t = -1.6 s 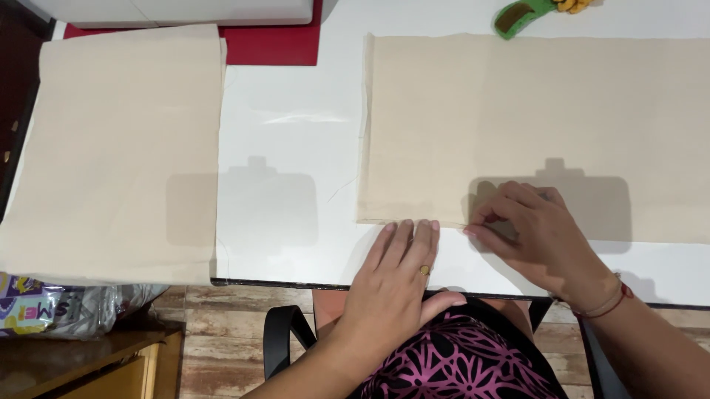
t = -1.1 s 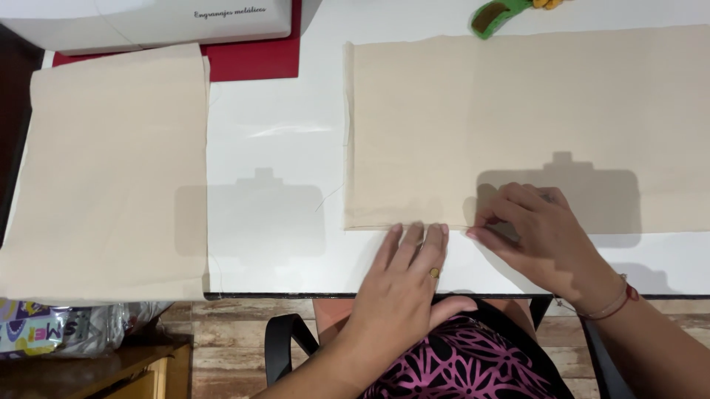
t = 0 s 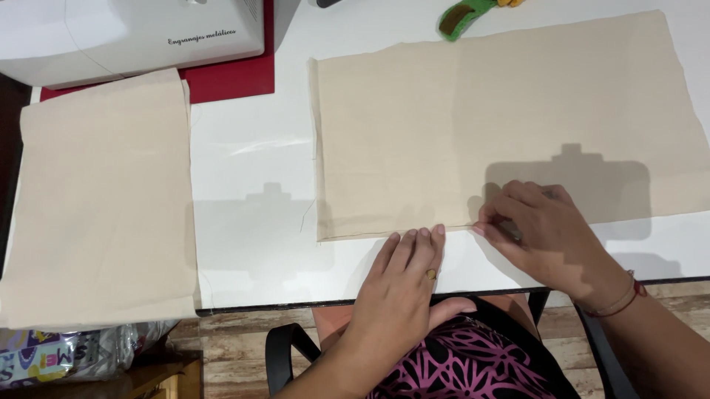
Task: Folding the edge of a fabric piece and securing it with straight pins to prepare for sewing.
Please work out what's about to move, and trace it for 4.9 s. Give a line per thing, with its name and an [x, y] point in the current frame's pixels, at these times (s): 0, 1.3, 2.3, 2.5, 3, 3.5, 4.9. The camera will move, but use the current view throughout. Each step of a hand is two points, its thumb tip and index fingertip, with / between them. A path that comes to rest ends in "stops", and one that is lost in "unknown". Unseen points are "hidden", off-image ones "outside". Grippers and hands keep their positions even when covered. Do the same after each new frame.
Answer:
beige fabric piece: [505, 133] [514, 131] [509, 129] [492, 133] [444, 134] [438, 132] [424, 127]
left hand: [478, 307]/[439, 226] [525, 305]/[481, 222] [549, 297]/[525, 219] [529, 295]/[500, 221] [490, 298]/[453, 223] [501, 292]/[467, 217] [472, 252]/[469, 227]
right hand: [482, 229]/[490, 227] [512, 223]/[519, 220] [549, 229]/[557, 215] [536, 224]/[537, 217] [489, 221]/[492, 220] [488, 213]/[495, 210] [508, 209]/[511, 205]

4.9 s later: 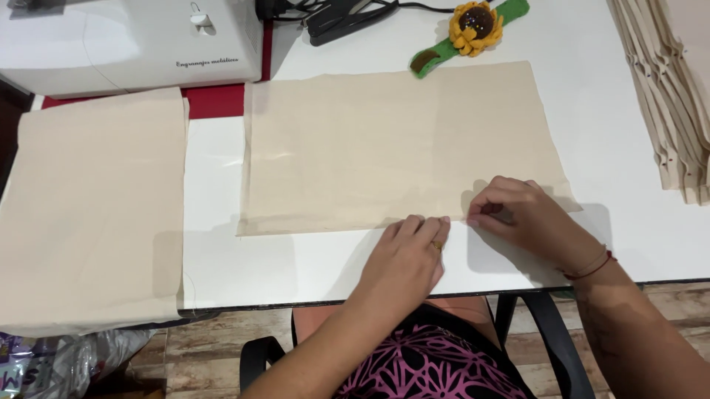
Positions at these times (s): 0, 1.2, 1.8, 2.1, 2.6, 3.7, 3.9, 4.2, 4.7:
beige fabric piece: [399, 150] [404, 153] [407, 152] [408, 152] [409, 152] [416, 152] stops
left hand: [440, 258]/[437, 237] [495, 262]/[477, 217] [512, 266]/[491, 217] [521, 268]/[491, 232] [533, 278]/[509, 210] [552, 273]/[523, 212] [564, 273]/[532, 211] [568, 269]/[547, 208] [585, 277]/[551, 211]
right hand: [470, 223]/[474, 219] [500, 220]/[506, 218] [518, 218]/[522, 219] [517, 218]/[525, 216] [543, 215]/[544, 215] [567, 214]/[565, 212] [565, 216]/[567, 213] [560, 215]/[576, 214] [563, 212]/[577, 213]

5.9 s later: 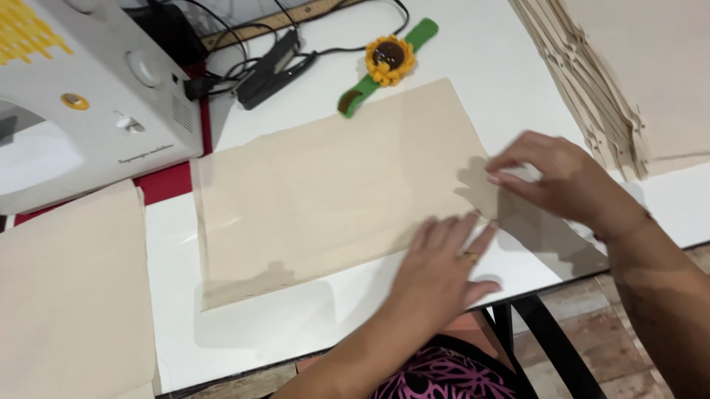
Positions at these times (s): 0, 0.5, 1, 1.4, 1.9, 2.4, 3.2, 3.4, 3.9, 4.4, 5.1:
beige fabric piece: [342, 191] [324, 186] stops
pair of straight pins: hidden hidden hidden hidden hidden [385, 34] [363, 165] stops
red-headed straight pin: hidden hidden hidden hidden hidden hidden hidden hidden [366, 50] [348, 75] [307, 197]
left hand: [497, 282]/[488, 218] [364, 221]/[349, 179] [366, 210]/[351, 175] [365, 212]/[351, 175] [375, 210]/[355, 171] [375, 209]/[356, 170] [367, 208]/[341, 172] [373, 208]/[342, 169] [375, 208]/[344, 169] [374, 208]/[343, 169] [252, 251]/[252, 233]
right hand: [494, 185]/[487, 174] [396, 64]/[385, 45] [380, 52]/[371, 41] [383, 50]/[378, 37] [382, 54]/[379, 47] [385, 25]/[381, 29] [363, 91]/[357, 84] [384, 32]/[384, 28] [377, 51]/[378, 47] [359, 77]/[364, 78] [330, 202]/[323, 189]

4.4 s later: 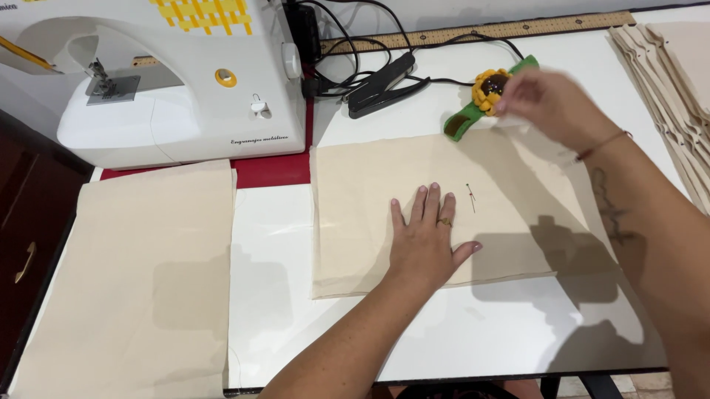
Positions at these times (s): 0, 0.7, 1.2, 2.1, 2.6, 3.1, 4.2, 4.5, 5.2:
beige fabric piece: [453, 208] [453, 208] [424, 222] [423, 221] [424, 220] [421, 219] [422, 221] [425, 221] [436, 218]
red-headed straight pin: [498, 109] [439, 214] [470, 197] stops
left hand: [478, 242]/[448, 196] [361, 260]/[359, 241] [314, 317]/[312, 313] [320, 300]/[318, 297] [310, 292]/[303, 302] [311, 290]/[309, 292] [330, 320]/[327, 297] [369, 333]/[337, 291] [394, 365]/[365, 285]
right hand: [497, 113]/[502, 114] [444, 228]/[437, 213] [343, 305]/[344, 297] [338, 299]/[340, 295] [338, 288]/[349, 291] [334, 286]/[347, 290] [349, 290]/[358, 288] [365, 288]/[373, 291] [382, 285]/[400, 293]

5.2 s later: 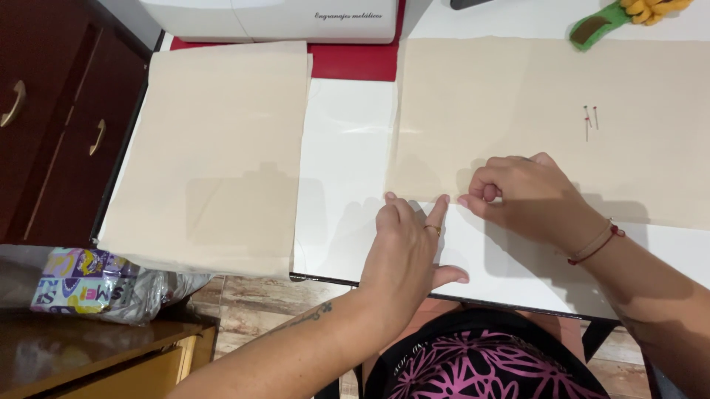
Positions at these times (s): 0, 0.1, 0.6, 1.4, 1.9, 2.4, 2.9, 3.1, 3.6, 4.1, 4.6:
beige fabric piece: [560, 127] [565, 129] [582, 128] [580, 127] [577, 128] [567, 128] stops
red-headed straight pin: [596, 116] [596, 116] [596, 116] [554, 152] [459, 199] [443, 200] [442, 198] [439, 199] [435, 194] stops
left hand: [462, 281]/[447, 197] [464, 283]/[452, 197] [468, 287]/[460, 201] [466, 282]/[459, 200] [473, 276]/[454, 197] [435, 241]/[408, 198] [440, 244]/[412, 198] [444, 248]/[415, 198] [446, 252]/[420, 199] [452, 250]/[418, 200] [456, 249]/[428, 202]
right hand: [466, 199]/[484, 212] [465, 202]/[488, 212] [604, 109]/[601, 110] [556, 150]/[551, 151] [471, 203]/[463, 202] [463, 197]/[458, 203] [469, 200]/[457, 203] [464, 199]/[457, 208] [459, 208]/[447, 199] [454, 199]/[450, 199] [452, 198]/[447, 196]

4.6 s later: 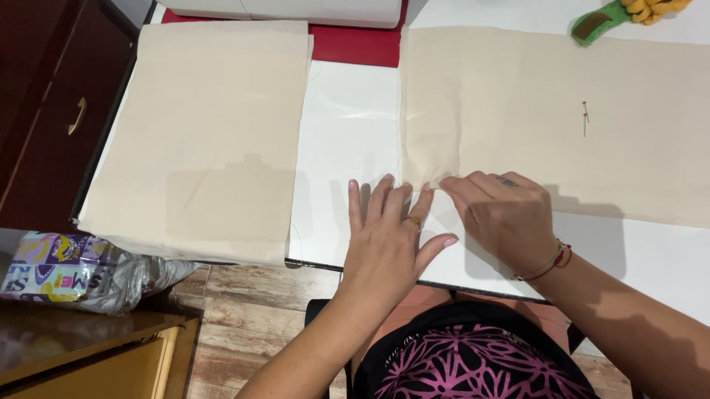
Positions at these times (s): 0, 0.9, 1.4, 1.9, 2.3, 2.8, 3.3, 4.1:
beige fabric piece: [570, 122] [574, 118] [586, 120] [589, 122] [588, 119] [597, 123] stops
left hand: [457, 240]/[428, 192] [425, 224]/[391, 189] [496, 253]/[475, 196] [509, 252]/[489, 194] [517, 254]/[495, 192] [529, 256]/[511, 196] [545, 265]/[527, 198] [565, 272]/[545, 207]
right hand: [452, 189]/[447, 187] [457, 208]/[450, 196] [503, 206]/[508, 201] [500, 200]/[519, 201] [527, 204]/[528, 206] [527, 208]/[536, 208] [534, 209]/[551, 211] [567, 219]/[582, 219]

